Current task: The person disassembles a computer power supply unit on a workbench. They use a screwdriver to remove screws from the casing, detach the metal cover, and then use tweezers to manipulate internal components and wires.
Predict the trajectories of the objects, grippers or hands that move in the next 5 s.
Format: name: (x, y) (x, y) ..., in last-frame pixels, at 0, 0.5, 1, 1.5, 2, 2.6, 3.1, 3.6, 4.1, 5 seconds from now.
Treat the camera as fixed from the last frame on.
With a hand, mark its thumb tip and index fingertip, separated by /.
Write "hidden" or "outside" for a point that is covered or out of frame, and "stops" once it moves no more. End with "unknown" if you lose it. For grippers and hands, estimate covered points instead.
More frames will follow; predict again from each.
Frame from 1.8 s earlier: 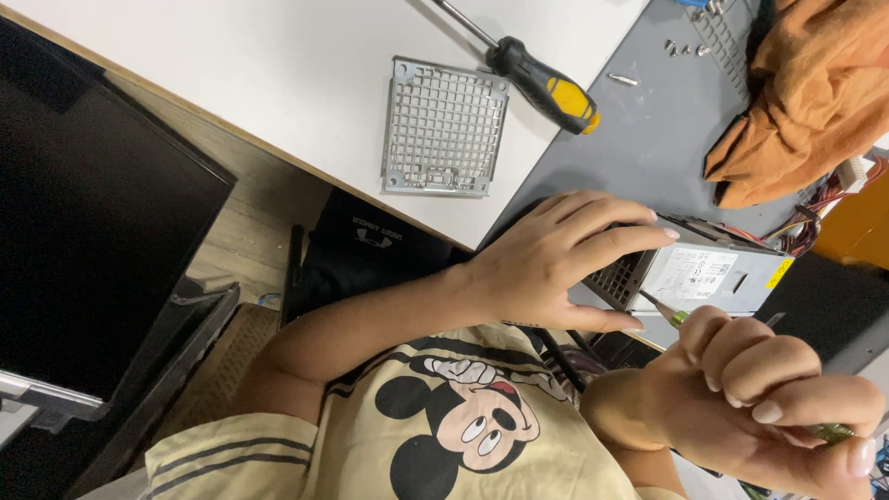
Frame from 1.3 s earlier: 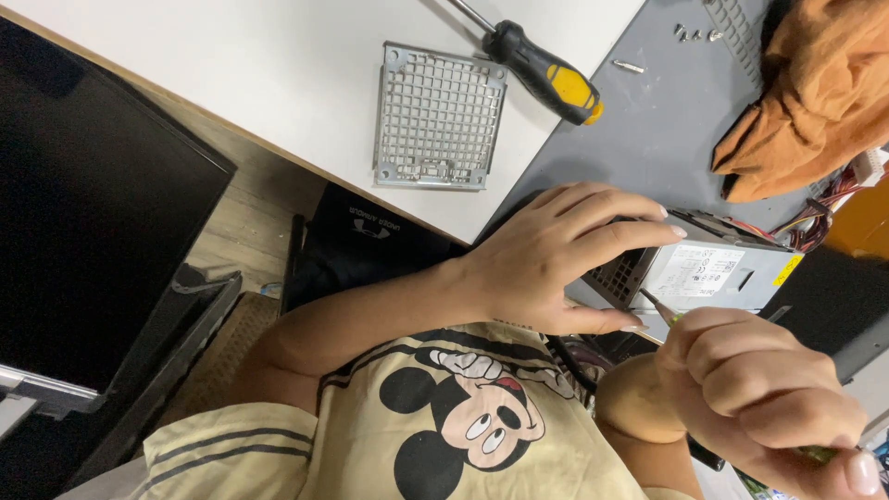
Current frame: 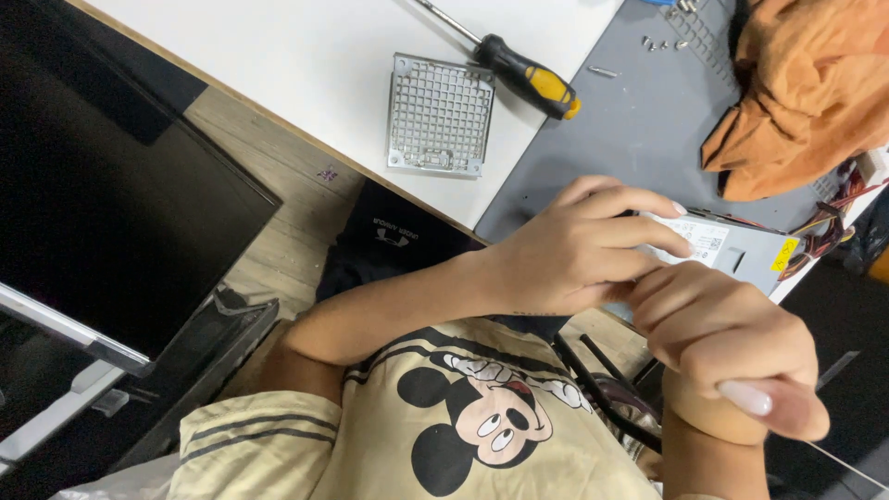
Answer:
silver power supply unit with wires: (702, 250) (693, 247) (709, 246) (694, 246) (652, 239) (664, 232) (661, 238) (670, 231) (622, 207) (652, 226)
green precision screwdriver: hidden (726, 337) (787, 342) (813, 362) (838, 381) hidden hidden (875, 378) hidden hidden
left hand: (658, 285)/(653, 276) (657, 270)/(650, 272) (683, 273)/(652, 285) (695, 330)/(715, 266) (651, 294)/(614, 280) (653, 277)/(633, 260) (649, 282)/(656, 268) (684, 270)/(660, 265) (559, 207)/(547, 209) (660, 243)/(644, 249)
right hand: (787, 409)/(728, 383) outside/(757, 402) (801, 357)/(760, 339) (754, 395)/(772, 406) (827, 414)/(780, 394) outside/(842, 442) (872, 372)/(773, 407) outside/(845, 376) (868, 382)/(829, 410) outside/(800, 382)

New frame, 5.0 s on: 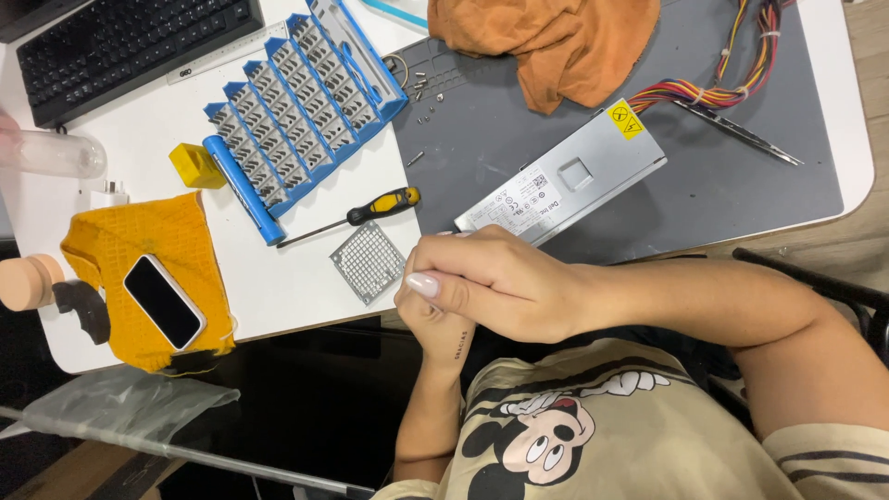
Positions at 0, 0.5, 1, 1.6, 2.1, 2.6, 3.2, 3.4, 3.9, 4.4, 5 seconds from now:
silver power supply unit with wires: (563, 182) (572, 179) (574, 182) (583, 165) (554, 202) (564, 194) (549, 191) stops
green precision screwdriver: hidden (457, 276) (472, 282) (487, 249) (533, 217) (624, 214) (762, 197) (753, 180) (704, 158) (700, 163) (700, 167)
left hand: (469, 235)/(469, 245) (472, 246)/(470, 260) (480, 286)/(473, 264) (487, 266)/(476, 246) (492, 239)/(489, 232) (502, 247)/(495, 244) (416, 130)/(412, 130) (431, 133)/(416, 115) (516, 242)/(512, 221) (556, 266)/(531, 216) (537, 251)/(531, 210)
right hand: (420, 276)/(427, 305) (429, 306)/(450, 269) (451, 315)/(440, 268) (488, 264)/(461, 244) (545, 225)/(540, 192) (658, 213)/(668, 170) (819, 179)/(845, 181) (800, 174)/(821, 178) (749, 179)/(767, 179) (733, 181)/(752, 179) (613, 253)/(622, 208)

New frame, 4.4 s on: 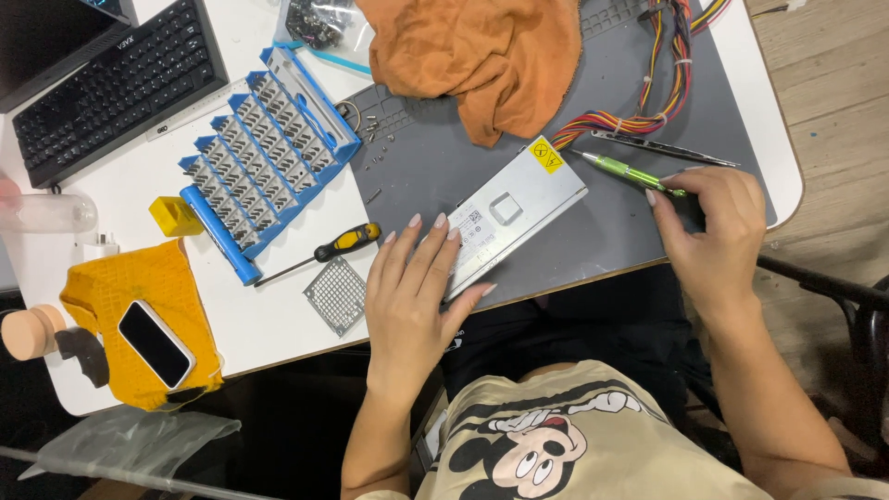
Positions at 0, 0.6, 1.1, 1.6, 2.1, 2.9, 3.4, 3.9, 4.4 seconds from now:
silver power supply unit with wires: (497, 218) (496, 214) (510, 212) (532, 227) (545, 230) (544, 257) (550, 257) (530, 236) (508, 213)
left hand: (489, 282)/(455, 237) (466, 270)/(454, 232) (459, 266)/(450, 229) (480, 308)/(409, 232) (491, 329)/(411, 237) (508, 354)/(420, 264) (489, 356)/(414, 265) (466, 328)/(407, 242) (455, 294)/(394, 212)
right hand: (657, 188)/(671, 185) (543, 266)/(540, 224) (555, 248)/(528, 226) (576, 271)/(553, 249) (584, 292)/(577, 269) (546, 311)/(489, 225) (538, 317)/(490, 223) (512, 311)/(473, 214) (509, 281)/(452, 178)

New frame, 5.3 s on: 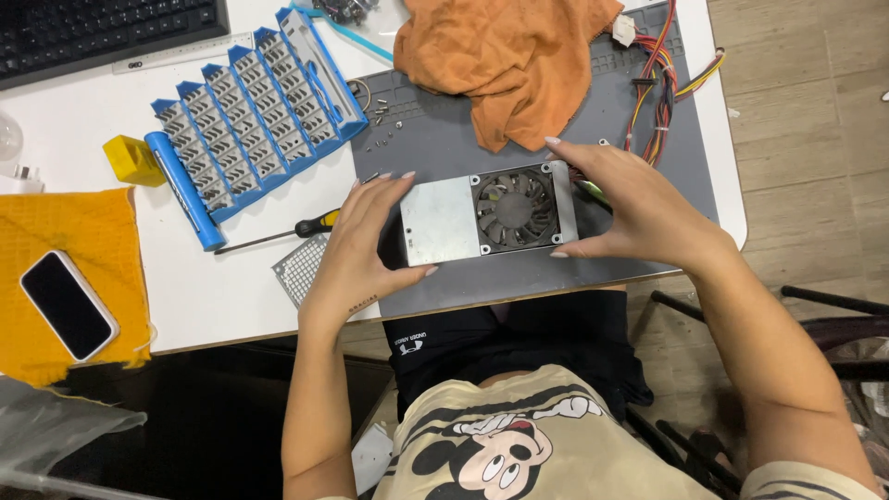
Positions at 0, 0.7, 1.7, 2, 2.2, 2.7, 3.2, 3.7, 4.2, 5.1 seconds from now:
silver power supply unit with wires: (486, 215) (502, 212) (567, 181) (566, 178) (566, 174) (556, 177) (532, 175) (486, 181) (477, 192) (482, 187)
metal tweezers: (638, 177) (638, 177) (638, 177) (638, 177) (638, 177) (638, 186) (738, 242) (641, 228) (607, 230) (595, 240)
left hand: (437, 267)/(414, 179) (572, 249)/(590, 138) (602, 224)/(606, 127) (602, 224)/(605, 129) (598, 219)/(603, 121) (595, 208)/(598, 113) (586, 189)/(591, 97) (580, 174)/(567, 85) (575, 188)/(554, 106) (561, 228)/(555, 115)
right hand: (559, 260)/(549, 143) (578, 258)/(586, 241) (585, 257)/(586, 236) (591, 256)/(592, 238) (635, 223)/(645, 212) (644, 199)/(663, 192) (716, 232)/(729, 230) (673, 240)/(663, 234) (627, 234)/(599, 255) (598, 250)/(579, 239)

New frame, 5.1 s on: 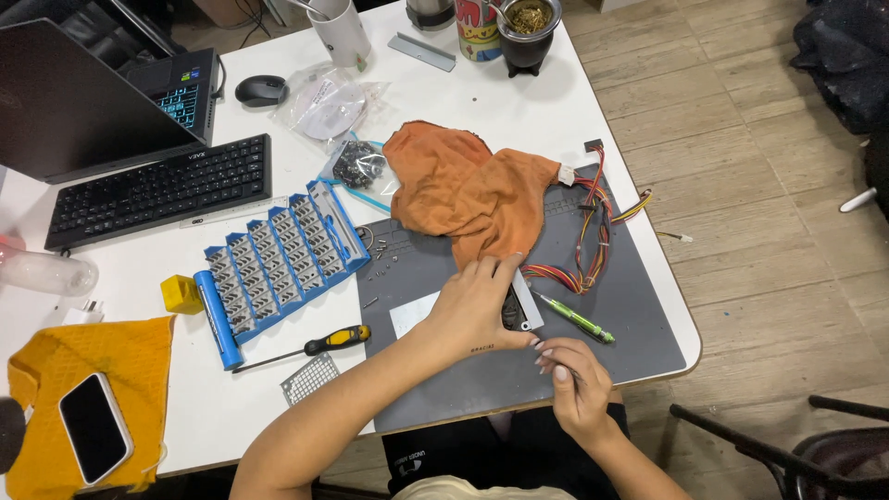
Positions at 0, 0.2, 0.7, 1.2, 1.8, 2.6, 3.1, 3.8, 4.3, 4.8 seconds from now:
silver power supply unit with wires: (465, 312) (467, 313) (467, 313) (467, 316) (465, 315) (465, 314) (470, 310) (455, 333) (451, 365) (457, 361)
metal tweezers: (558, 356) (555, 349) (584, 335) (562, 347) (575, 351) (572, 339) (584, 349) (416, 352) (451, 353) (457, 353)
left hand: (534, 346)/(519, 255) (534, 345)/(521, 259) (531, 335)/(518, 258) (531, 336)/(520, 258) (526, 345)/(520, 262) (528, 338)/(518, 259) (490, 373)/(465, 264) (438, 387)/(390, 324) (463, 422)/(387, 352) (460, 417)/(396, 344)
right hand: (562, 365)/(546, 356) (566, 372)/(540, 362) (646, 333)/(604, 360) (593, 359)/(568, 380) (626, 352)/(601, 379) (604, 326)/(590, 364) (638, 341)/(620, 382) (452, 385)/(424, 333) (490, 404)/(473, 359) (489, 398)/(477, 352)

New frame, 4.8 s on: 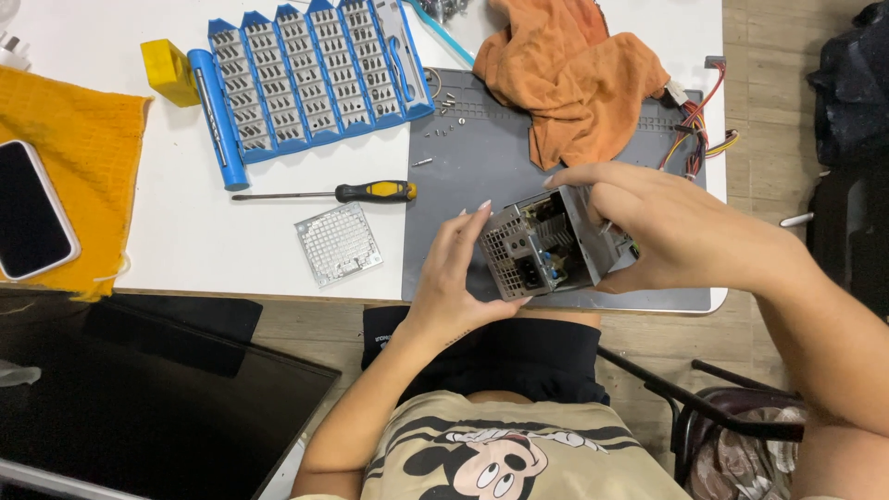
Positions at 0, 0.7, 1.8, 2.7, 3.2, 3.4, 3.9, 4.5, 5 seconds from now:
silver power supply unit with wires: (563, 242) (533, 210) (550, 208) (559, 199) (563, 208) (565, 206) (559, 206) (602, 207) (586, 214)
metal tweezers: (607, 226) (478, 196) (623, 195) (641, 183) (640, 196) hidden hidden hidden (694, 293)
left hand: (525, 301)/(488, 207) (469, 260)/(434, 182) (482, 257)/(477, 168) (489, 243)/(488, 151) (492, 249)/(497, 158) (495, 247)/(500, 153) (483, 243)/(487, 158) (581, 274)/(606, 153) (583, 257)/(630, 171)
right hand: (592, 286)/(617, 233) (501, 255)/(490, 186) (615, 251)/(637, 192) (621, 249)/(635, 173) (621, 258)/(639, 189) (626, 259)/(660, 204) (619, 257)/(640, 192) (703, 235)/(721, 274) (729, 290)/(675, 291)

